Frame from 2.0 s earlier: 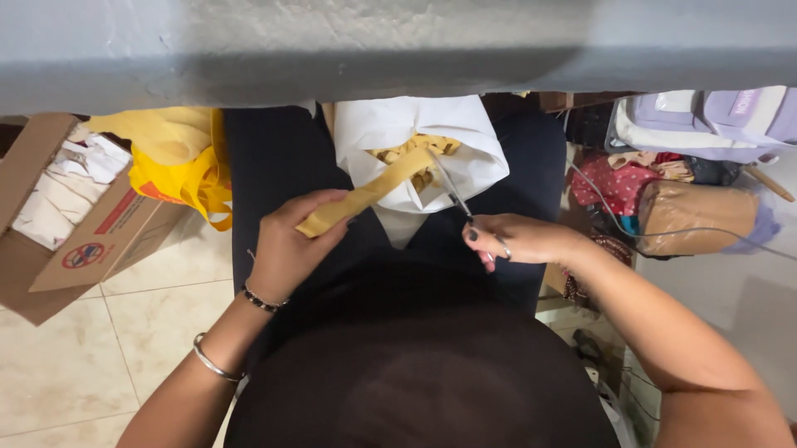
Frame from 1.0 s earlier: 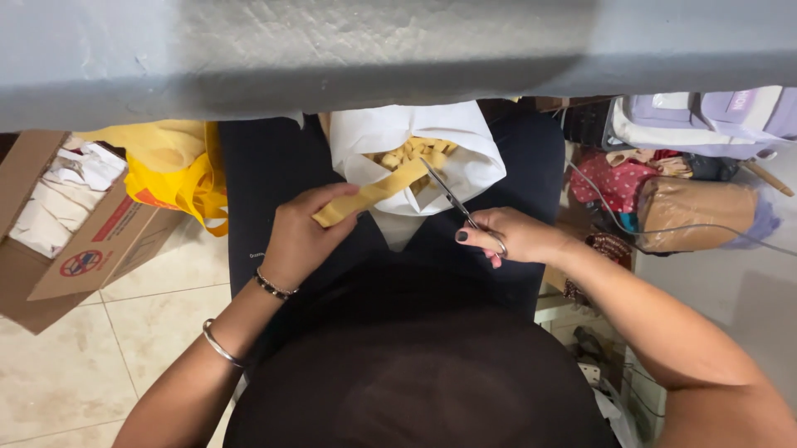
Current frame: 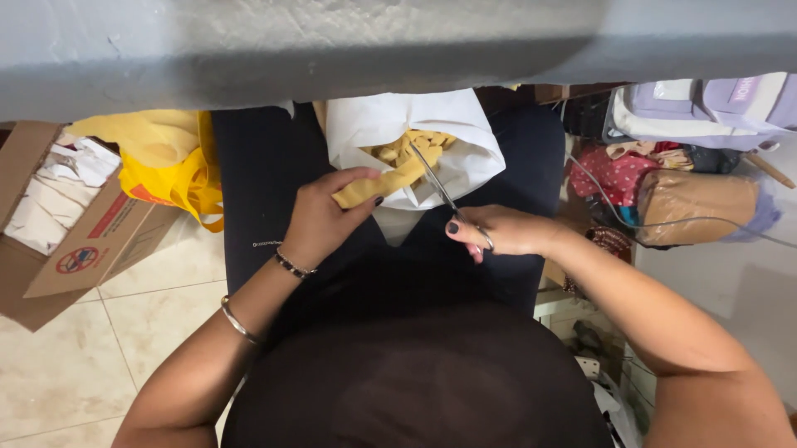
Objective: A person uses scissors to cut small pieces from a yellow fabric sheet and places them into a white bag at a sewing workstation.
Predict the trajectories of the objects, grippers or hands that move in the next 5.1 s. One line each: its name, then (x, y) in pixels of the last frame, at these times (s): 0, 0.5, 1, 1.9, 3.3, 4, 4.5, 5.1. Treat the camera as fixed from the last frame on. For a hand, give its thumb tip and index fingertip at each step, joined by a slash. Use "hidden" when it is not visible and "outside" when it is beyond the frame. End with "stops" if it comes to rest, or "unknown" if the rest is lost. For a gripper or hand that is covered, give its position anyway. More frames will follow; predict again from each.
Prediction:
yellow fabric strip: (379, 184) (379, 174) (375, 167) (386, 173) (386, 172) (392, 179) stops
left hand: (374, 199)/(373, 169) (375, 190)/(375, 160) (376, 182)/(375, 152) (394, 184)/(397, 154) (404, 185)/(380, 157) (397, 192)/(388, 168) (389, 191)/(388, 166) (385, 188)/(390, 165)
right hand: (447, 224)/(466, 244) (452, 228)/(473, 250) (456, 227)/(474, 247) (447, 229)/(463, 243) (435, 227)/(449, 242) (442, 231)/(459, 253) (443, 231)/(458, 246) (432, 241)/(451, 249)

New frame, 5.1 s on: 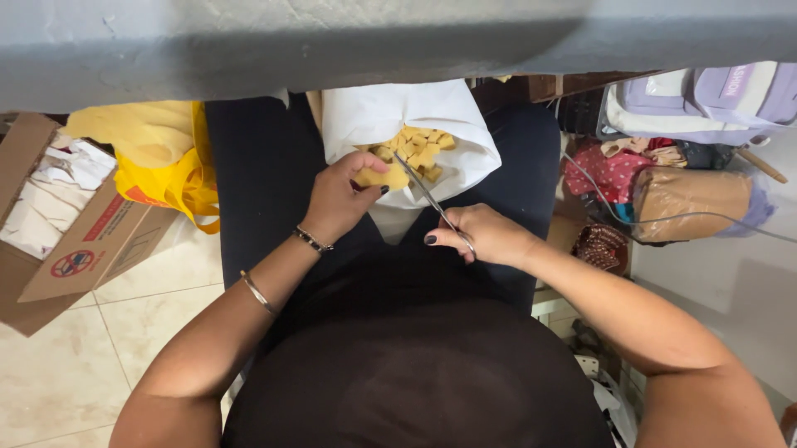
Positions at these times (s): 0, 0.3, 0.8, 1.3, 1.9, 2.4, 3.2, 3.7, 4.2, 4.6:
metal scissors: (435, 204) (439, 206) (440, 202) (434, 203) (433, 206) (437, 204) (431, 203) (435, 205) (448, 199) (518, 136)
yellow fabric strip: (382, 177) (385, 171) (391, 177) (395, 177) (400, 177) (400, 168) (398, 173) (402, 171) hidden hidden
left hand: (381, 186)/(386, 162) (385, 182)/(379, 161) (385, 191)/(389, 168) (394, 188)/(398, 166) (393, 185)/(398, 163) (394, 181)/(387, 165) (399, 183)/(398, 170) (394, 179)/(397, 166) (394, 169)/(400, 154) (387, 142)/(395, 131)
right hand: (428, 238)/(447, 246) (441, 227)/(452, 250) (435, 234)/(451, 245) (427, 237)/(441, 242) (434, 234)/(449, 249) (436, 227)/(451, 253) (429, 236)/(445, 247) (436, 229)/(449, 251) (442, 237)/(454, 239) (478, 173)/(514, 149)

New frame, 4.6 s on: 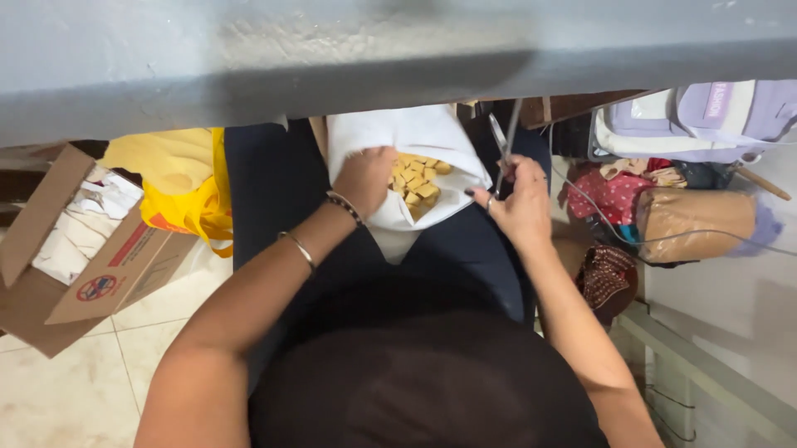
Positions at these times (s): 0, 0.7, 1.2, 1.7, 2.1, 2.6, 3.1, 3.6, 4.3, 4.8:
metal scissors: (506, 156) (525, 141) (514, 139) (508, 158) (508, 194) (499, 222) (449, 284) (445, 247) (445, 233) (437, 248)
yellow fabric sheet: hidden hidden hidden hidden hidden hidden (179, 218) (331, 183) (351, 248) (373, 266)
white fabric bag: (408, 162) (406, 163) (405, 164) (408, 189) stops
left hand: (387, 166)/(394, 156) (442, 203)/(424, 194) (407, 186)/(402, 175) (410, 250)/(429, 222) unknown
right hand: (471, 191)/(503, 168) (473, 165)/(488, 165) (469, 163)/(484, 162) (478, 189)/(489, 183) (478, 234)/(490, 221) (465, 269)/(486, 246) (424, 371)/(440, 255) (428, 315)/(454, 259) (431, 289)/(457, 254) (422, 298)/(455, 259)

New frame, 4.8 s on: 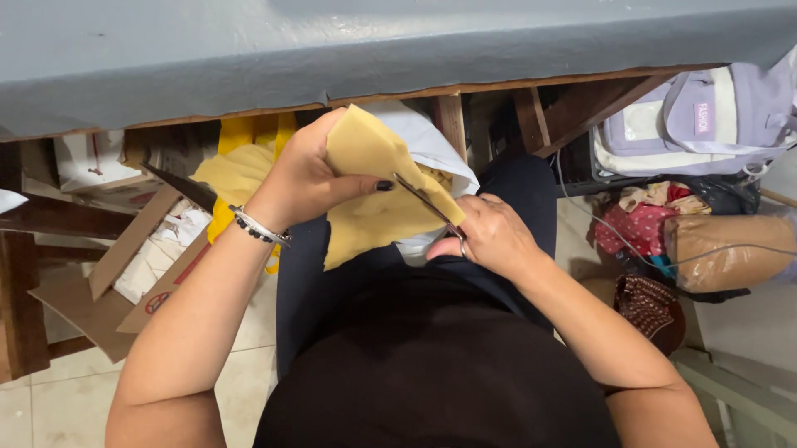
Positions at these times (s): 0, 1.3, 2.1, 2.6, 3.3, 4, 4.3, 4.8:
metal scissors: (441, 217) (403, 175) (461, 183) (494, 189) (467, 230) (447, 226) (449, 226) (443, 226)
yellow fabric sheet: (380, 187) (365, 210) (361, 220) outside hidden hidden hidden hidden
tapered yellow fabric strip: hidden (430, 198) (434, 233) outside (383, 188) (378, 221) (372, 216) (384, 223)
left hand: (391, 182)/(375, 141) (398, 183)/(380, 144) (371, 206)/(396, 206) outside (352, 246)/(355, 223) (340, 259)/(346, 245) (333, 258)/(343, 243) (340, 259)/(360, 253)
right hand: (429, 259)/(457, 227) (400, 246)/(425, 206) (423, 271)/(431, 213) (476, 240)/(499, 220) (466, 275)/(476, 257) (444, 258)/(459, 256) (446, 256)/(462, 259) (444, 251)/(456, 259)

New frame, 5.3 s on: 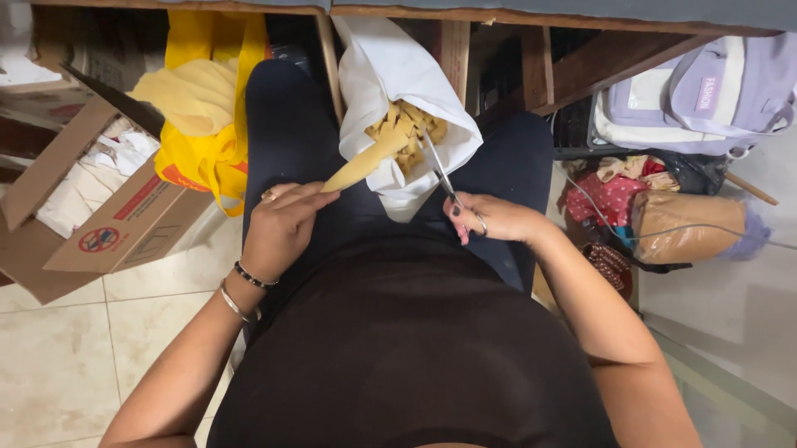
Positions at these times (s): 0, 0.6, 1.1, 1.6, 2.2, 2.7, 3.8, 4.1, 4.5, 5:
metal scissors: (447, 183) (440, 183) (436, 187) (433, 183) stops
tapered yellow fabric strip: (366, 162) (372, 166) (380, 166) (385, 167) (387, 164) (390, 157) (387, 145) stops
left hand: (315, 200)/(337, 196) (322, 201)/(344, 196) (332, 199)/(354, 196) (344, 197)/(364, 194) (349, 190)/(371, 186) (357, 178)/(379, 175) (361, 164)/(383, 160) (373, 166)/(393, 163) (374, 155)/(390, 159) (374, 156)/(387, 154)
right hand: (448, 207)/(456, 226) (435, 215)/(446, 221) (430, 214)/(439, 221) (429, 213)/(436, 220) (424, 217)/(435, 226) (423, 214)/(436, 223) (430, 215)/(444, 227) (420, 214)/(434, 223) (425, 219)/(440, 227) (428, 214)/(443, 228)

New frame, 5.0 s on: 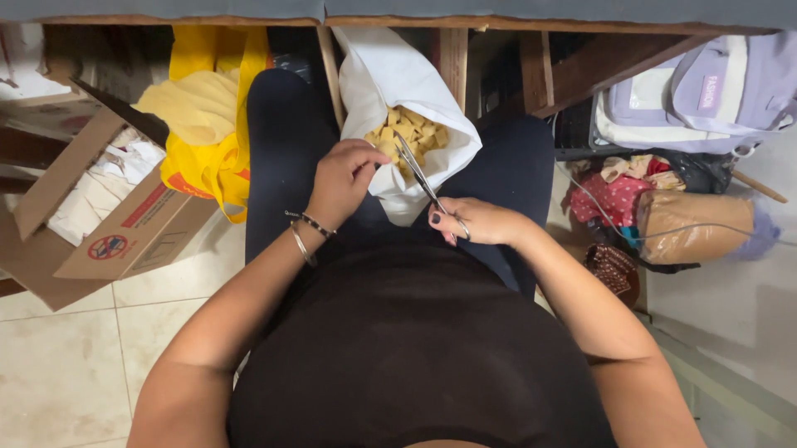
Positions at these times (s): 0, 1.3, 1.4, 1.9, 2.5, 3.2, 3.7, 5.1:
metal scissors: (430, 192) (491, 175) (498, 176) (484, 185) (331, 44) outside stops
left hand: (373, 162)/(386, 160) (352, 163)/(357, 143) (312, 121)/(318, 116) outside (310, 46)/(341, 15) outside (480, 377)/(512, 193) outside
right hand: (428, 219)/(443, 232) (481, 199)/(473, 215) (494, 195)/(477, 213) (470, 217)/(471, 225) (387, 149)/(389, 52) outside (666, 347)/(738, 147) (707, 155)/(654, 142)

